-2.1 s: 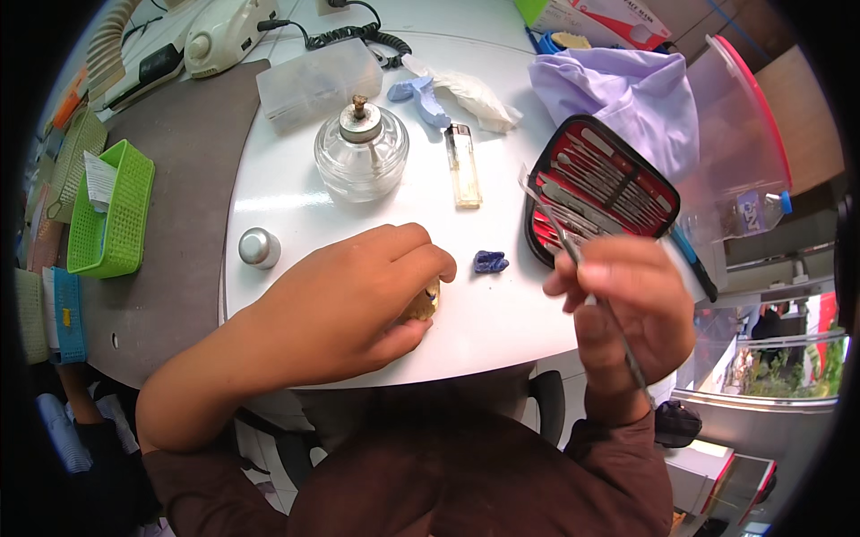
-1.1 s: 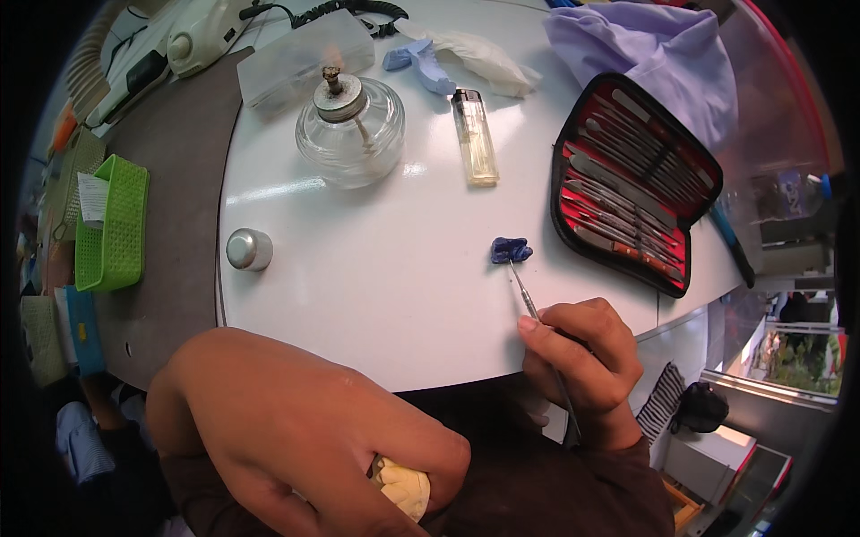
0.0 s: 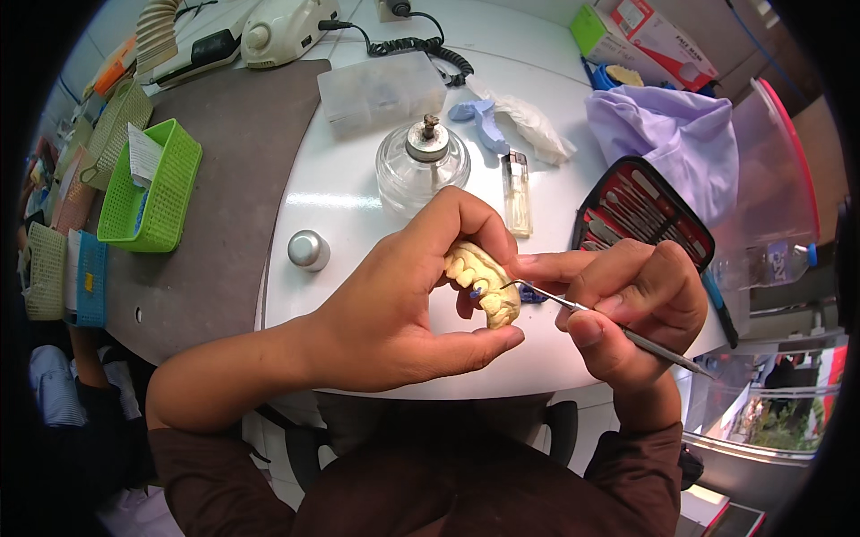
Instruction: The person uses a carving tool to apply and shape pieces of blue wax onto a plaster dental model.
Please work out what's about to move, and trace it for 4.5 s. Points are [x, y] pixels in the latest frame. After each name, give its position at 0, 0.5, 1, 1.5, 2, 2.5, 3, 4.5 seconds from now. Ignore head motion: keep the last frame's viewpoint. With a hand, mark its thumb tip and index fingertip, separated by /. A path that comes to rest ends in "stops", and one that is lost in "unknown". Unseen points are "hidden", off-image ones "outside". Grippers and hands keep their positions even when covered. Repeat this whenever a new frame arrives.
metal wax carving tool: [609, 326] [599, 330] [596, 328] [587, 331] [588, 331] [589, 334] [656, 259] [568, 378]
left hand: [496, 346]/[499, 260] [499, 340]/[496, 252] [505, 339]/[494, 253] [508, 336]/[493, 248] [510, 338]/[492, 250] [506, 340]/[493, 250] [510, 353]/[494, 262] [485, 343]/[480, 269]
right hand: [567, 319]/[611, 303] [557, 336]/[612, 302] [556, 338]/[610, 301] [537, 342]/[599, 309] [538, 345]/[600, 310] [538, 348]/[602, 308] [599, 257]/[648, 231] [549, 348]/[574, 364]

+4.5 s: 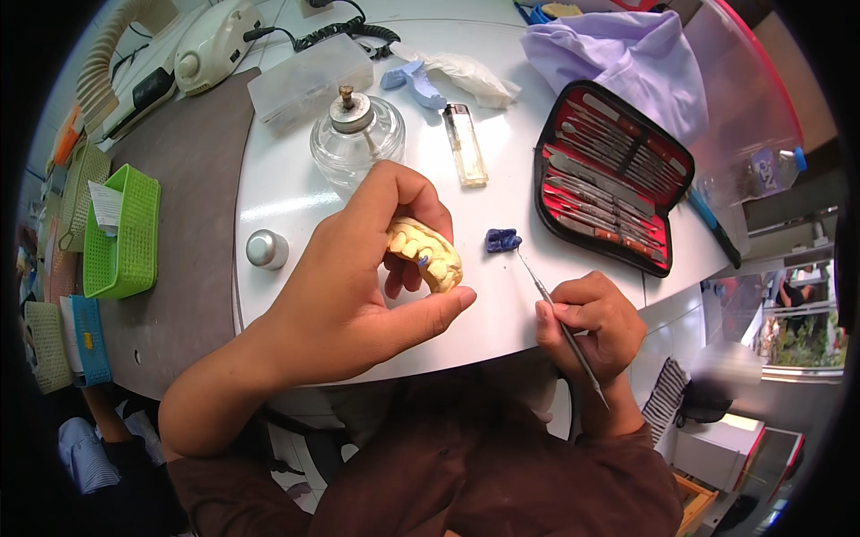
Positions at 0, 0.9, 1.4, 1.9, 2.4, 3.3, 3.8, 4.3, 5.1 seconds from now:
yellow plaster dental model: [426, 252] [431, 267] [437, 267] [440, 275] [441, 277] [434, 271] [423, 266] stops
metal wax carving tool: [562, 326] [594, 337] [558, 326] [546, 332] [547, 334] [635, 136] [518, 129] [466, 144] [462, 151]
left hand: [457, 304]/[430, 227] [462, 323]/[436, 237] [459, 314]/[441, 236] [462, 318]/[445, 241] [467, 322]/[445, 240] [456, 339]/[439, 242] [447, 315]/[431, 246] [458, 321]/[437, 252] [454, 320]/[432, 251]
right hand: [537, 299]/[564, 310] [546, 332]/[587, 315] [514, 319]/[569, 306] [512, 337]/[564, 313] [504, 327]/[559, 318] [580, 144]/[608, 91] [476, 150]/[483, 112] [446, 160]/[426, 121] [447, 166]/[425, 133]

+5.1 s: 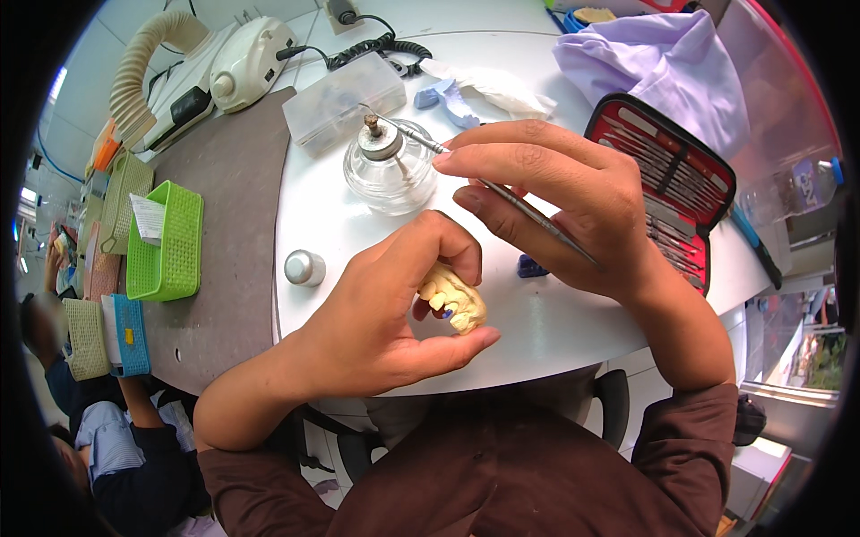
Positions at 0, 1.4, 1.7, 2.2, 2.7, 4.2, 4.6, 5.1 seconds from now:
yellow plaster dental model: [453, 297] [436, 266] [441, 275] [444, 283] [450, 288] [457, 309] stops
metal wax carving tool: [486, 181] [608, 325] [593, 342] [588, 346] [594, 239] [573, 288] stops
left hand: [480, 344]/[460, 278] [488, 313]/[446, 257] [481, 320]/[440, 253] [485, 329]/[438, 266] [494, 343]/[467, 263] [495, 367]/[484, 281] stops
right hand: [474, 194]/[447, 165] [586, 308]/[620, 333] [576, 321]/[609, 352] [574, 326]/[603, 352] [554, 263]/[577, 224] [528, 291]/[581, 264] [527, 296]/[583, 264] [528, 298]/[582, 264]

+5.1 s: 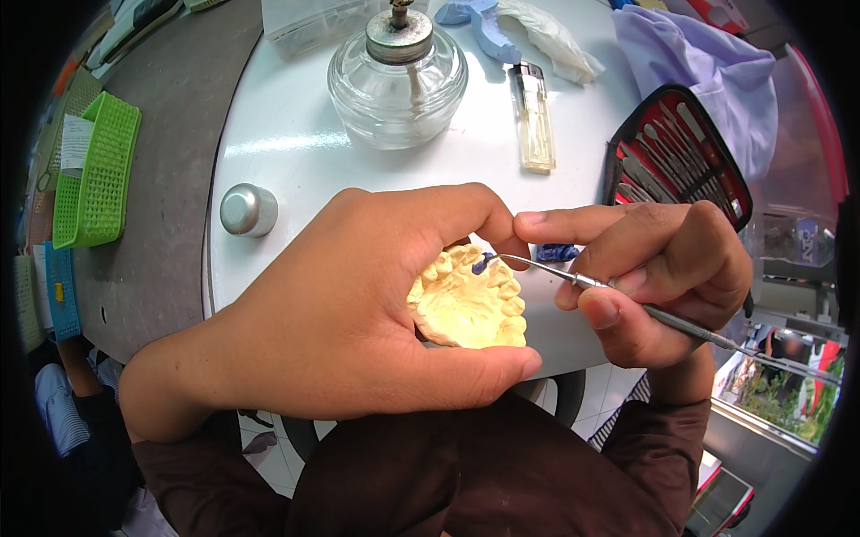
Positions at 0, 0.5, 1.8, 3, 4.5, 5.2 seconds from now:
yellow plaster dental model: [468, 299] [470, 292] [478, 283] [466, 267] [473, 291] [471, 294]
metal wax carving tool: [637, 305] [673, 238] [591, 133] [586, 348] [628, 310] [614, 315]
left hand: [510, 389]/[508, 267] [511, 379]/[518, 262] [525, 363]/[511, 250] [515, 349]/[503, 238] [509, 359]/[516, 246] [501, 362]/[502, 256]
right hand: [579, 304]/[648, 274] [628, 265]/[687, 221] [615, 196]/[579, 97] [575, 330]/[587, 336] [575, 298]/[641, 286] [553, 298]/[628, 299]

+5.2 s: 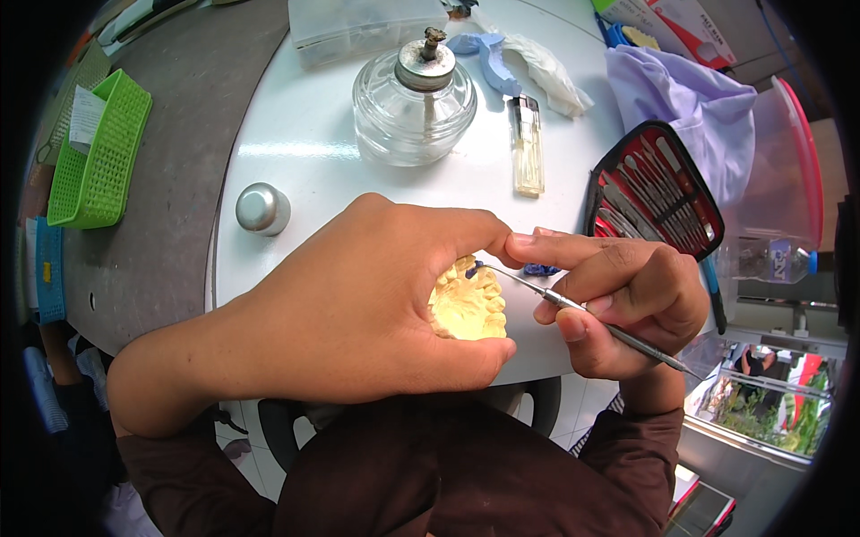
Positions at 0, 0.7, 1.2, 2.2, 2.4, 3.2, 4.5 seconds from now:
yellow plaster dental model: [466, 301] [468, 304] [467, 304] [468, 278] [467, 262] [457, 259] [458, 260]
metal wax carving tool: [594, 320] [596, 321] [598, 322] [686, 245] [646, 250] [632, 234] [571, 172]
left hand: [494, 361]/[494, 268] [494, 365]/[499, 269] [495, 365]/[500, 268] [495, 341]/[495, 269] [501, 322]/[500, 251] [432, 268]/[509, 245] [464, 275]/[494, 248]
right hand: [540, 305]/[606, 305] [542, 306]/[609, 302] [541, 309]/[611, 304] [698, 294]/[680, 231] [584, 327]/[618, 245] [544, 271]/[589, 212] [551, 201]/[556, 148]

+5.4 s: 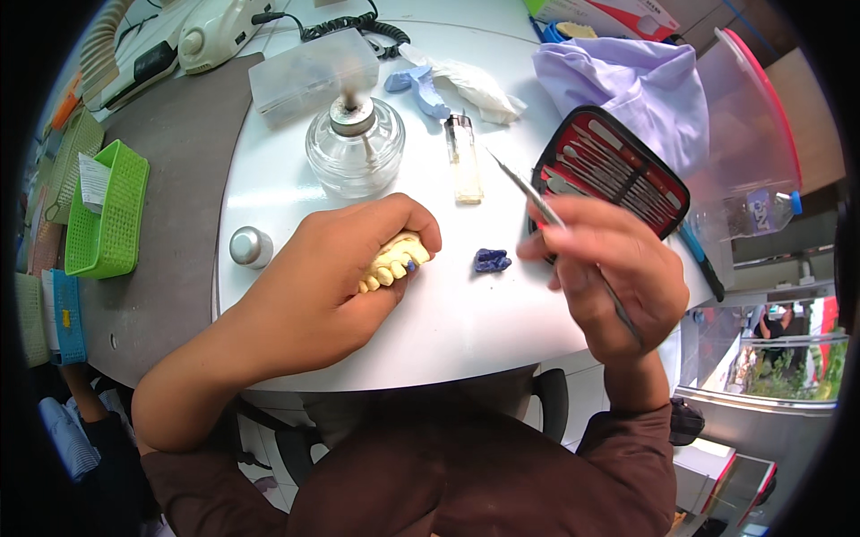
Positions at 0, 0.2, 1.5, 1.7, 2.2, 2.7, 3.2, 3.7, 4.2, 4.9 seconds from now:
yellow plaster dental model: [395, 262] [398, 263] [414, 308] [412, 308] [414, 314] [412, 318] stops
metal wax carving tool: [572, 244] [554, 333] [575, 296] [564, 310] [559, 318] [555, 321] stops
left hand: [404, 274]/[420, 256] [406, 276]/[422, 259] [399, 325]/[446, 307] [397, 326]/[442, 311] [396, 326]/[439, 319] [395, 330]/[440, 320] [402, 332]/[440, 321] stops
right hand: [557, 265]/[553, 226] [534, 328]/[552, 330] [520, 318]/[592, 274] [507, 329]/[579, 286] [503, 323]/[557, 303] [499, 326]/[554, 308] [497, 323]/[552, 309] [498, 324]/[555, 310] stops

